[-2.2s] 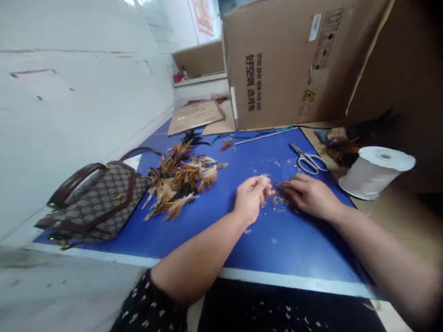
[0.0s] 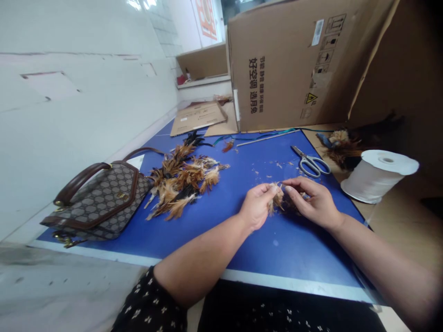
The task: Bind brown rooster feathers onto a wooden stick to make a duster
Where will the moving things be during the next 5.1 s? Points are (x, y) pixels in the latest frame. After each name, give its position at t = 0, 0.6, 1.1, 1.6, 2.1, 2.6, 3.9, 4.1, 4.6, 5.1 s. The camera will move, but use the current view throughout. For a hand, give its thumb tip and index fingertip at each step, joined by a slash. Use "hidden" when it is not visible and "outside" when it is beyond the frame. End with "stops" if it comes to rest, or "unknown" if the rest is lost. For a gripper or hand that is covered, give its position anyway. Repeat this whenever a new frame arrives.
right hand: (288, 190)/(284, 186) (287, 191)/(285, 192) (287, 191)/(283, 192) (286, 195)/(275, 185) (286, 197)/(276, 189) unknown

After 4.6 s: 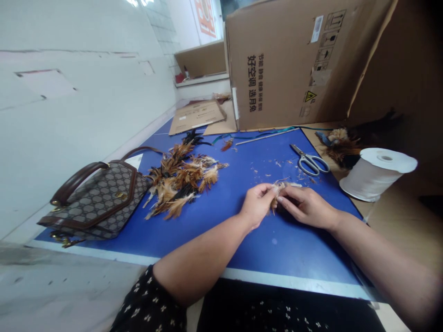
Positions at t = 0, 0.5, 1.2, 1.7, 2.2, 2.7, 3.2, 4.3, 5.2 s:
left hand: (281, 189)/(279, 191) (279, 188)/(279, 193) (278, 188)/(278, 193) (280, 190)/(280, 194) (274, 183)/(273, 188) (276, 183)/(275, 188) (270, 180)/(270, 186) (278, 188)/(277, 195) (278, 189)/(277, 195)
right hand: (281, 202)/(278, 205) (280, 204)/(278, 205) (283, 202)/(281, 202) (286, 195)/(281, 193) (290, 187)/(285, 183) (286, 192)/(278, 191) (292, 186)/(291, 187) (285, 196)/(281, 194) (286, 194)/(281, 190)

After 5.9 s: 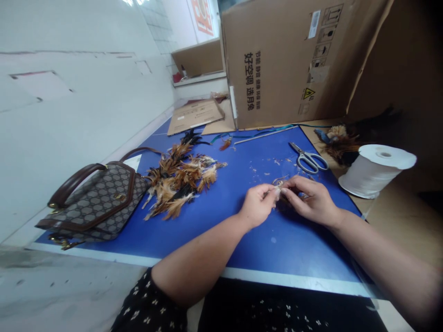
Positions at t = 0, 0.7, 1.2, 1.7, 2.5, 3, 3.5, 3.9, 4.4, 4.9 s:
small bunch of tan feathers: (276, 195) (273, 195) (272, 189) (252, 176) (261, 181) (273, 205) (279, 198) (318, 163) (277, 201) (280, 199)
left hand: (280, 190)/(280, 195) (278, 188)/(276, 196) (274, 184)/(275, 187) (253, 166)/(254, 170) (262, 174)/(263, 177) (283, 195)/(281, 199) (275, 183)/(281, 191) (275, 184)/(277, 191) (279, 189)/(281, 191) (286, 196)/(284, 204)
right hand: (285, 193)/(282, 192) (284, 194)/(272, 183) (283, 195)/(273, 178) (266, 264)/(241, 244) (277, 198)/(268, 190) (284, 196)/(276, 193) (290, 182)/(291, 188) (337, 153)/(330, 167) (288, 186)/(289, 195) (289, 185)/(290, 193)

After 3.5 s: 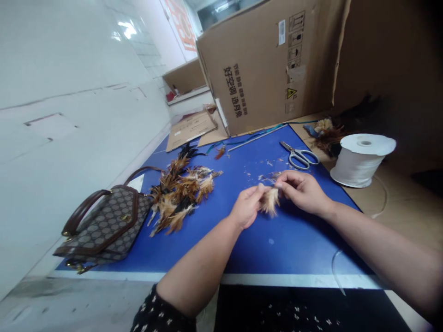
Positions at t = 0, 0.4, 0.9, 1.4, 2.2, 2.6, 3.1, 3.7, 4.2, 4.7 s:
small bunch of tan feathers: (270, 199) (302, 160) (269, 202) (271, 200) (274, 206) (270, 205) (265, 202) (268, 207) (264, 203) (264, 205)
left hand: (264, 185)/(273, 192) (264, 186)/(269, 192) (269, 190)/(273, 191) (276, 196)/(277, 204) (275, 196)/(277, 201) (275, 193)/(273, 200) (270, 189)/(270, 192) (274, 194)/(274, 200) (269, 190)/(272, 194) (271, 192)/(270, 195)
right hand: (277, 182)/(280, 188) (316, 149)/(314, 163) (276, 187)/(279, 194) (277, 185)/(279, 193) (274, 191)/(276, 197) (275, 184)/(277, 191) (275, 186)/(273, 181) (274, 191)/(271, 195) (276, 193)/(263, 187) (277, 196)/(263, 189)

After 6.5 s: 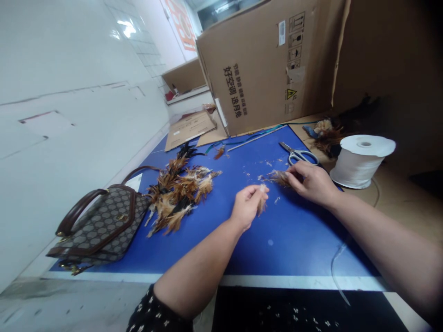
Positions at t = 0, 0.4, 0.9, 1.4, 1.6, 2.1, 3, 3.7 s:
right hand: (287, 175)/(287, 178) (277, 189)/(275, 190) (274, 199)/(273, 202) (273, 193)/(273, 196) (274, 192)/(274, 194) (274, 192)/(273, 195) (273, 192)/(270, 189) (274, 194)/(265, 186)

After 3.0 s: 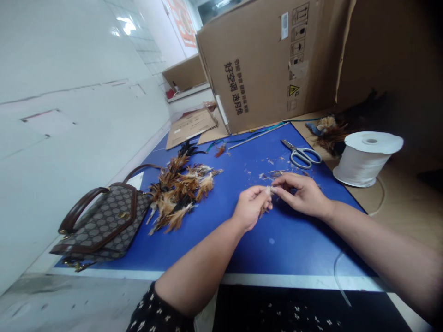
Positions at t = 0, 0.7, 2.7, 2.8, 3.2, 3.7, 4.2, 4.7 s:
small bunch of tan feathers: (267, 197) (266, 199) hidden hidden (266, 191) (265, 190) (274, 182) (279, 182)
large pile of brown rooster feathers: (181, 193) (181, 193) (189, 184) (190, 184) (194, 185) (196, 184) (191, 187) (191, 187)
left hand: (270, 189)/(271, 194) (272, 189)/(270, 196) (204, 186)/(181, 174) (203, 188)/(179, 177) (195, 187)/(199, 183) (190, 170)/(180, 163) (265, 188)/(270, 180) (275, 189)/(285, 182)

